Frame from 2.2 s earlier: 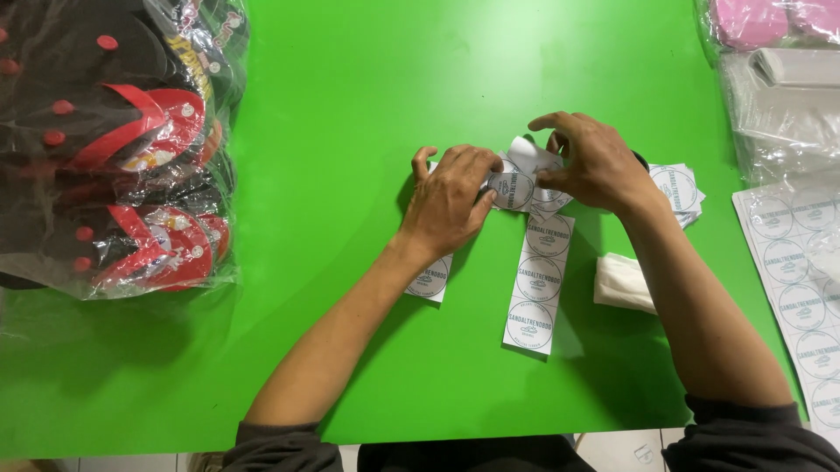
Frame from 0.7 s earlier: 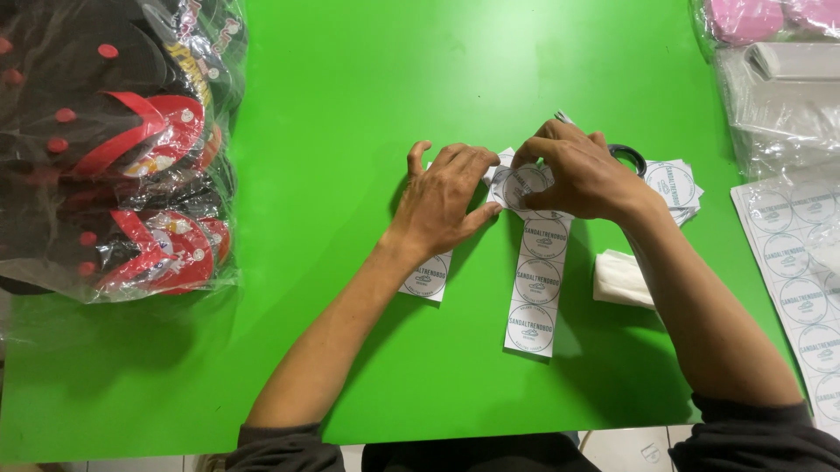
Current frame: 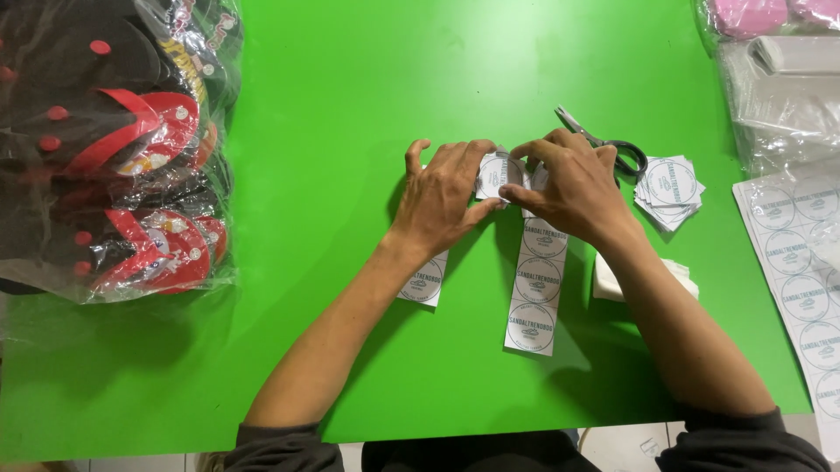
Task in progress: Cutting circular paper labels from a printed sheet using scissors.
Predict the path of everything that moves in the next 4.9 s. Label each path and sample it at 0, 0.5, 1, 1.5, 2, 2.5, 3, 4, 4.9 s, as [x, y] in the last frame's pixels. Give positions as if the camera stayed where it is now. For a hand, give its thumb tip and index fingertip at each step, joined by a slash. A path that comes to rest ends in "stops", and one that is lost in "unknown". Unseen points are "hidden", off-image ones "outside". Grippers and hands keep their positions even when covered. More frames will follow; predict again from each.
strip of printed round labels: [424, 278] [424, 278] [424, 278] [424, 278] [424, 278] [430, 240] [436, 246] [435, 234] [438, 234]
small bunch of cut paper labels: [505, 176] [516, 156] [560, 187] [552, 191] [550, 201] [557, 188] [541, 164] [498, 195] hidden
left hand: [496, 201]/[490, 148] [502, 204]/[490, 136] [511, 211]/[492, 141] [492, 196]/[491, 141] [450, 226]/[415, 175] [436, 218]/[434, 184] [473, 213]/[461, 175] [508, 163]/[523, 152] [424, 238]/[409, 145]
right hand: [504, 189]/[517, 160] [523, 172]/[521, 153] [565, 239]/[542, 148] [563, 215]/[537, 156] [566, 226]/[550, 189] [571, 204]/[554, 178] [557, 172]/[552, 160] [491, 229]/[502, 137] [461, 204]/[465, 169]

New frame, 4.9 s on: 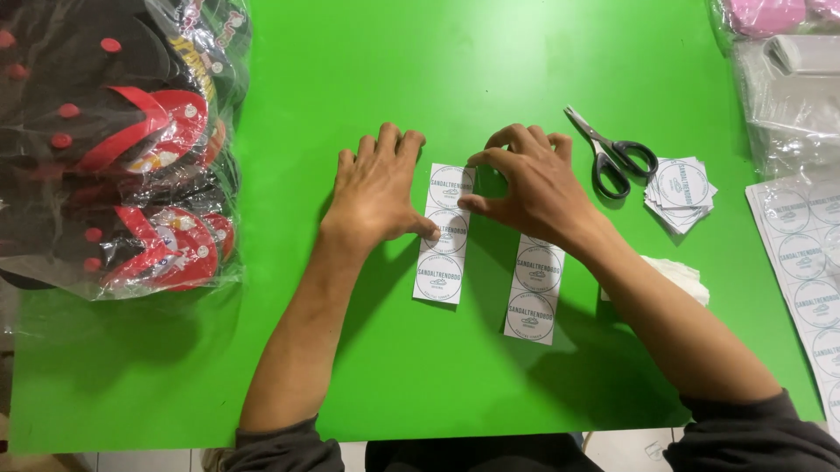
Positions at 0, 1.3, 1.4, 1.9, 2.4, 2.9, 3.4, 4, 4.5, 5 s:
black-handled scissors: [610, 152] [608, 148] [606, 149] [609, 149] [564, 210] [610, 187] [580, 219] [554, 250] [554, 242] [554, 241]
strip of printed round labels: [445, 233] [466, 166] [474, 167] [484, 171] [486, 170] [509, 198] [495, 155] [510, 178] [520, 180] [516, 183]
left hand: [431, 237]/[417, 144] [455, 138]/[453, 146] [460, 144]/[458, 150] [469, 165]/[462, 179] [483, 179]/[466, 192] [500, 190]/[498, 200] [484, 153]/[479, 170] [504, 171]/[476, 191] [514, 173]/[488, 195] [511, 175]/[488, 195]
right hand: [468, 204]/[473, 169] [607, 171]/[614, 143] [613, 178]/[617, 139] [626, 182]/[614, 134] [539, 230]/[533, 205] [563, 202]/[582, 178] [542, 238]/[548, 209] [528, 279]/[526, 249] [529, 273]/[526, 246] [532, 269]/[527, 242]

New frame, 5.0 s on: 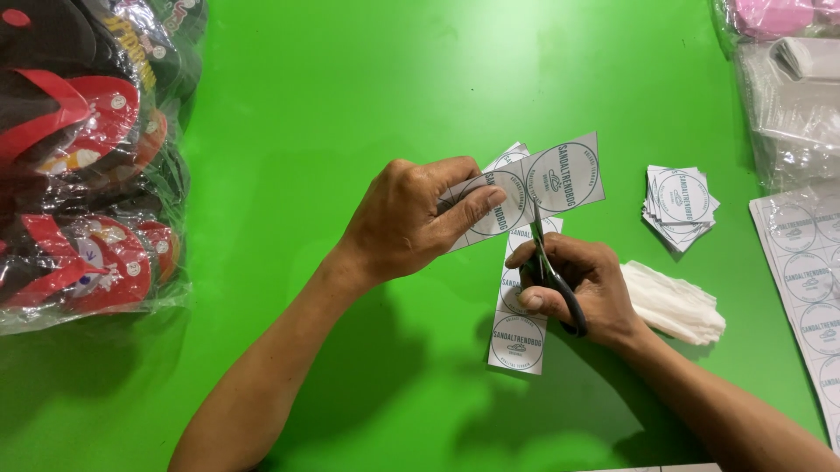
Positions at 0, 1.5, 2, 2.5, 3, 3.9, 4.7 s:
right hand: [519, 294]/[514, 262] [516, 287]/[519, 268] [516, 281]/[522, 270] stops

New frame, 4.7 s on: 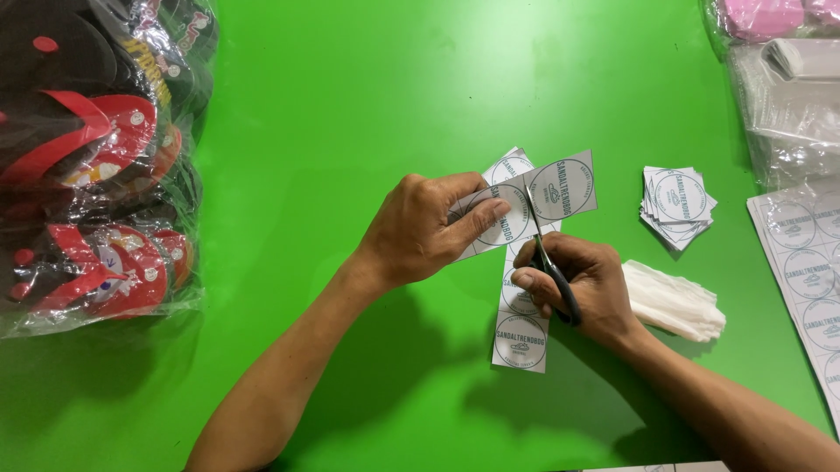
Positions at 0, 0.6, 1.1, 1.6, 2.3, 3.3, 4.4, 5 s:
black-handled scissors: [542, 256] [545, 255] [546, 256] [546, 255] [546, 256] [543, 239] [535, 279] [521, 285]
strip of printed round labels: [501, 212] [504, 217] [504, 218] [505, 220] [506, 224] [476, 211] [458, 181] [493, 217]
left hand: [500, 202]/[478, 223] [504, 206]/[485, 228] [504, 207]/[485, 231] [507, 208]/[485, 233] [508, 210]/[485, 237] [488, 194]/[469, 221] [444, 216]/[455, 253] [477, 245]/[485, 278]
right hand: [512, 276]/[518, 268] [512, 274]/[518, 268] [516, 273]/[521, 269] [517, 275]/[523, 269] [517, 273]/[523, 265] [516, 250]/[522, 254] [501, 305]/[510, 273] [498, 318]/[498, 290]

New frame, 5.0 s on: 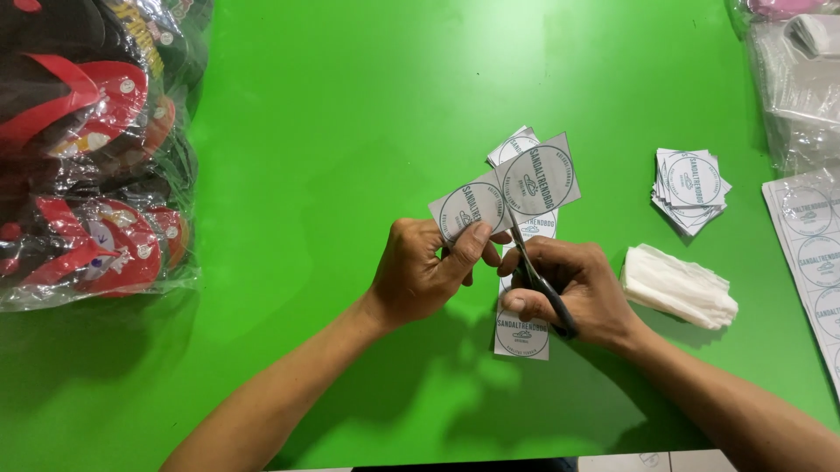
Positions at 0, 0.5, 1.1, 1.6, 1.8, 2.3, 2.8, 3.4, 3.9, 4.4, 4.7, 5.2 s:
strip of printed round labels: [501, 195] [503, 198] [505, 196] [505, 195] [505, 195] [504, 195] [499, 200] [511, 215] [510, 215] [513, 223] stops
left hand: [484, 224]/[492, 259] [487, 224]/[497, 255] [489, 225]/[499, 251] [489, 223]/[500, 250] [490, 223]/[502, 250] [489, 224]/[499, 253] [467, 209]/[475, 247] [482, 218]/[461, 257] [480, 216]/[458, 257] [485, 220]/[464, 265] [491, 222]/[471, 267] [487, 223]/[473, 269]
right hand: [504, 301]/[503, 274] [505, 301]/[505, 273] [505, 297]/[508, 272] [504, 295]/[511, 275] [504, 291]/[510, 273] [501, 289]/[511, 277] [499, 301]/[507, 284] [503, 306]/[504, 283] [504, 302]/[510, 289] stops

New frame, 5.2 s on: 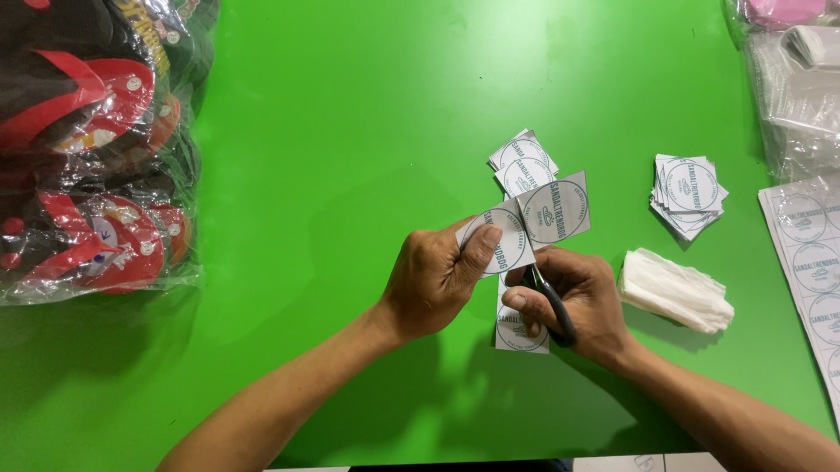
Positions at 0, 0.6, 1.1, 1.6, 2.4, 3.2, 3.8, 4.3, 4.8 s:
black-handled scissors: [538, 278] [538, 277] [542, 277] [542, 277] [556, 242] [579, 208] [553, 231] [545, 236] [582, 235]
strip of printed round labels: [518, 228] [515, 229] [513, 235] [510, 235] [479, 222] [530, 177] stops
strip of printed round labels: [521, 282] [521, 282] [521, 282] [521, 282] [521, 282] [521, 282] [526, 279] [493, 308] [482, 286]
left hand: [491, 224]/[475, 269] [480, 214]/[463, 259] [485, 222]/[467, 258] [485, 221]/[467, 257] [471, 202]/[454, 234] [535, 317]/[505, 246] [520, 265]/[500, 194] [511, 287]/[489, 200] [507, 267]/[489, 222]
right hand: [507, 297]/[513, 286] [503, 294]/[514, 289] [507, 298]/[513, 284] [506, 293]/[513, 283] [516, 257]/[522, 244] [555, 225]/[573, 192] [539, 254]/[550, 211] [530, 263]/[542, 216] [545, 251]/[557, 211]

